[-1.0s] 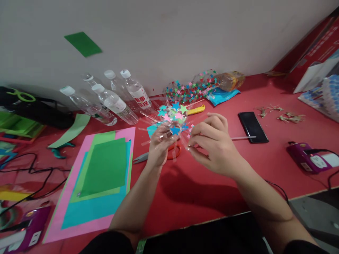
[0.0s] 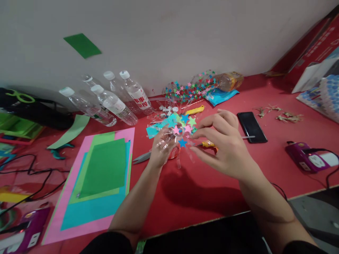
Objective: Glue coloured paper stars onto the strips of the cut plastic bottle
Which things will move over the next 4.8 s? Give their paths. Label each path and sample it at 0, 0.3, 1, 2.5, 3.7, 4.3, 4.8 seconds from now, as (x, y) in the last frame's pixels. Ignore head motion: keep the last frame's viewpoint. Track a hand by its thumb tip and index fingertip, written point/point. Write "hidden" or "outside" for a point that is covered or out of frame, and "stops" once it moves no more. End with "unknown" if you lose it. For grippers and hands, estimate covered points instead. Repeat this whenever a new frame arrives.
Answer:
right hand: (194, 144)/(193, 140) (193, 142)/(191, 140) (195, 134)/(193, 140) (197, 141)/(188, 139) (195, 140)/(189, 129) (192, 147)/(187, 141) (219, 125)/(210, 122)

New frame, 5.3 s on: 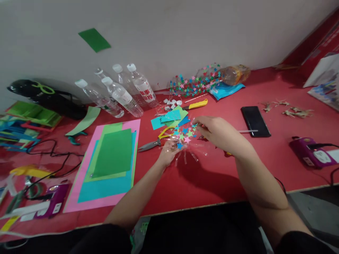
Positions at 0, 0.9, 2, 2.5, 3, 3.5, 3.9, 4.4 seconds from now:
small teal paper star: hidden hidden (207, 123) (207, 121) (206, 120) (205, 119) (189, 131) (182, 127)
right hand: (201, 126)/(194, 126) (200, 136)/(195, 136) (214, 122)/(212, 124) (217, 125)/(216, 125) (214, 124)/(213, 124) (206, 117)/(204, 118) (189, 129)/(189, 130) (217, 140)/(225, 141)

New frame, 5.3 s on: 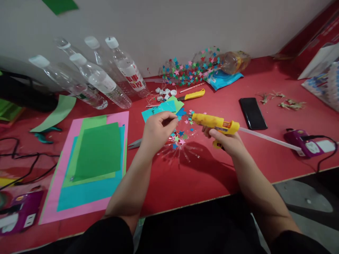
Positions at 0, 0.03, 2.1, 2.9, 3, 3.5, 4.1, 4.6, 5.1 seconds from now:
small teal paper star: (177, 117) (179, 118) (185, 120) (181, 135) (182, 137) (183, 150) (183, 152) (182, 152) hidden
left hand: (177, 121)/(178, 123) (178, 121)/(179, 123) (183, 121)/(185, 125) (180, 137)/(179, 139) (181, 140)/(180, 142) (182, 150)/(182, 151) (175, 153)/(179, 146) (176, 150)/(179, 146) (175, 150)/(180, 147)
right hand: (207, 130)/(204, 131) (207, 131)/(203, 131) (209, 127)/(205, 123) (219, 128)/(225, 133) (220, 124)/(222, 126) (188, 151)/(185, 153) stops

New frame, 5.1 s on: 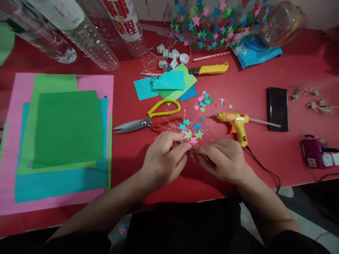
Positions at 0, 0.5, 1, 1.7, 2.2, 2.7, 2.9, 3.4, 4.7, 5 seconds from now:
left hand: (183, 149)/(191, 146) (183, 153)/(193, 147) (186, 150)/(192, 147) (185, 145)/(186, 146) (182, 140)/(182, 142) (182, 138)/(181, 140) (182, 137)/(183, 139) (185, 147)/(186, 145) (184, 145)/(187, 142) (182, 146)/(187, 144)
right hand: (198, 153)/(197, 155) (198, 156)/(194, 153) (197, 151)/(194, 152) (213, 137)/(210, 140) (220, 127)/(217, 128) (220, 125)/(217, 125) (221, 123)/(217, 123) (223, 128)/(217, 127) (189, 156)/(188, 148) (193, 156)/(189, 148)

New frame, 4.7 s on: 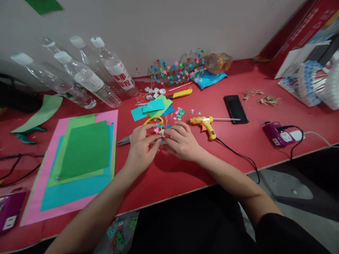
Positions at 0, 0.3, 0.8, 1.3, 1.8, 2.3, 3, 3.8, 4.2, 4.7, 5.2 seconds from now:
left hand: (160, 139)/(163, 138) (158, 138)/(162, 137) (146, 129)/(147, 133) (134, 93)/(134, 102) (136, 102)/(136, 100) (136, 102)/(138, 101) (157, 104)/(159, 116) (162, 112)/(163, 116) (147, 106)/(148, 108) (140, 114)/(142, 115) (151, 153)/(152, 146)
right hand: (163, 145)/(164, 141) (167, 145)/(164, 140) (187, 121)/(185, 123) (190, 116)/(189, 118) (179, 119)/(181, 119) (180, 119)/(182, 117) (173, 107)/(173, 109) (167, 106)/(169, 112) (184, 108)/(183, 112) (182, 128)/(176, 127) (176, 134)/(172, 133)

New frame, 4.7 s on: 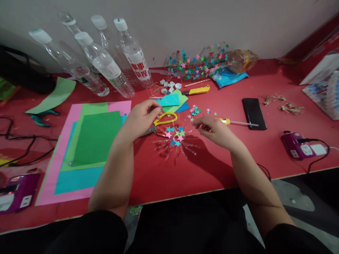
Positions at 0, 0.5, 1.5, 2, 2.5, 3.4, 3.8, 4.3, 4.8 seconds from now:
left hand: (160, 110)/(162, 111) (165, 150)/(165, 142) (189, 133)/(182, 131) (180, 128)/(178, 126) (180, 129)/(182, 123) (180, 129)/(181, 126) (181, 130)/(182, 129) (180, 129)/(180, 129) (178, 131)/(179, 129)
right hand: (200, 129)/(193, 127) (193, 134)/(189, 133) (204, 122)/(204, 124) (203, 126)/(201, 121) (209, 126)/(208, 121) (201, 129)/(198, 125) (203, 129)/(199, 129) (202, 132)/(199, 127) (203, 134)/(205, 132)

